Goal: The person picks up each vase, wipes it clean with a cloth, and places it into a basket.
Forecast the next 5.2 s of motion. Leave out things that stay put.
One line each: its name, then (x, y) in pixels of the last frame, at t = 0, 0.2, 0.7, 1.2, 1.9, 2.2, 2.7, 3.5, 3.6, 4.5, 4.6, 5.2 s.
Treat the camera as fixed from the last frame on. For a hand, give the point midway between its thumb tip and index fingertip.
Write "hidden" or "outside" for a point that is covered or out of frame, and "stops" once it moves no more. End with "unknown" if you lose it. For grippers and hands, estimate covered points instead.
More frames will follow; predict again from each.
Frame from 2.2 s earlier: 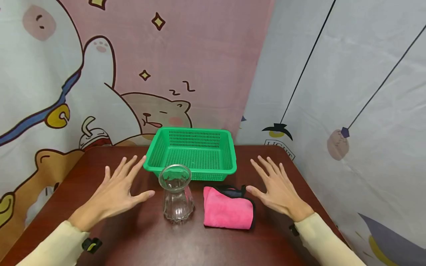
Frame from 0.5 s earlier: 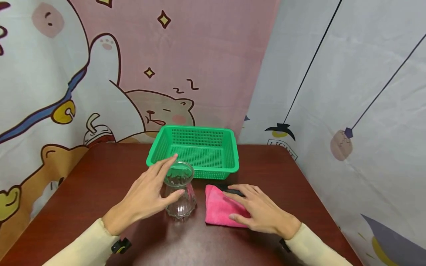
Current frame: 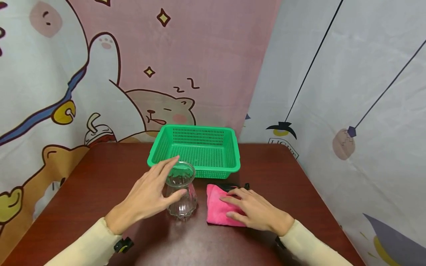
pink cleaning cloth: (228, 206) (228, 206) (228, 207) (227, 206) (225, 203) (224, 200) (219, 190) (199, 192) (199, 191) (195, 193) (195, 192) (203, 195)
right hand: (228, 208) (227, 204) (224, 209) (221, 209) (222, 201) (221, 197) (217, 183) (195, 182) (196, 179) (196, 175) (197, 178) (201, 183)

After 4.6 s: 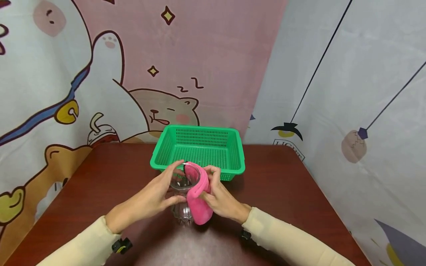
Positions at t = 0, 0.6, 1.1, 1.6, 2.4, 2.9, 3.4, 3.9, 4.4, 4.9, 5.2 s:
pink cleaning cloth: (199, 194) (207, 197) (212, 203) (217, 207) (219, 211) (214, 205) (210, 199) (210, 195) (210, 196) (211, 200) (213, 203)
right hand: (201, 180) (205, 185) (204, 196) (207, 205) (210, 209) (205, 197) (203, 189) (206, 183) (203, 186) (202, 193) (203, 198)

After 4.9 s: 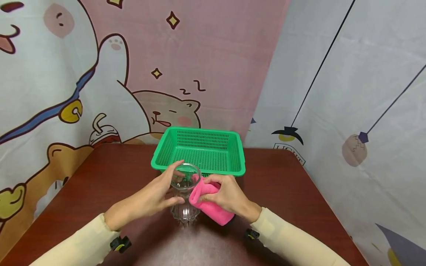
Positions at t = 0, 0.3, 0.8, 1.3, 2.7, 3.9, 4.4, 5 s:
pink cleaning cloth: (211, 201) (213, 204) (217, 211) (218, 212) (210, 201) (209, 197) (210, 201) (211, 203)
right hand: (203, 193) (203, 198) (209, 209) (211, 210) (204, 188) (205, 186) (203, 191) (205, 194)

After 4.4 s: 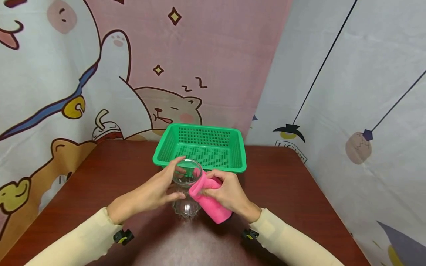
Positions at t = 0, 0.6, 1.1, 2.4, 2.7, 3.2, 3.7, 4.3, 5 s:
pink cleaning cloth: (211, 197) (212, 200) (213, 202) (218, 210) (218, 211) (218, 211) (217, 211) (216, 206) (212, 200)
right hand: (204, 187) (205, 190) (205, 194) (211, 208) (212, 208) (211, 206) (210, 206) (207, 199) (206, 190)

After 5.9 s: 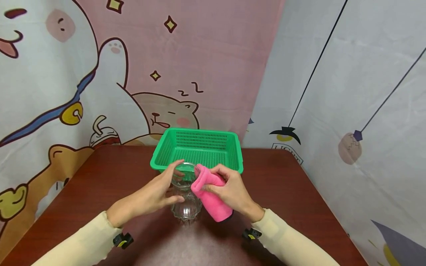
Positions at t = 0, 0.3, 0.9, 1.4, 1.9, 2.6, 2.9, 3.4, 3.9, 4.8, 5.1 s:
pink cleaning cloth: (212, 194) (210, 195) (210, 200) (212, 204) (215, 209) (218, 212) (217, 212) (214, 205) (210, 199) (218, 192) (221, 192)
right hand: (207, 182) (205, 184) (203, 191) (204, 198) (210, 207) (211, 212) (211, 208) (206, 197) (204, 189) (215, 181) (218, 181)

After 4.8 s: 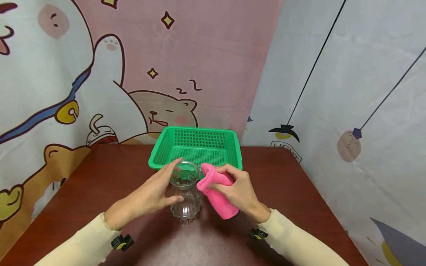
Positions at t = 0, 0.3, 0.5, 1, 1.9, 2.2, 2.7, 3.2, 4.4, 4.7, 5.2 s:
pink cleaning cloth: (218, 191) (220, 191) (221, 192) (222, 192) (216, 197) (211, 197) (207, 196) (206, 199) (210, 206) (210, 208) (212, 213)
right hand: (215, 181) (217, 181) (218, 181) (219, 181) (210, 186) (206, 185) (201, 185) (199, 187) (202, 203) (204, 207) (207, 213)

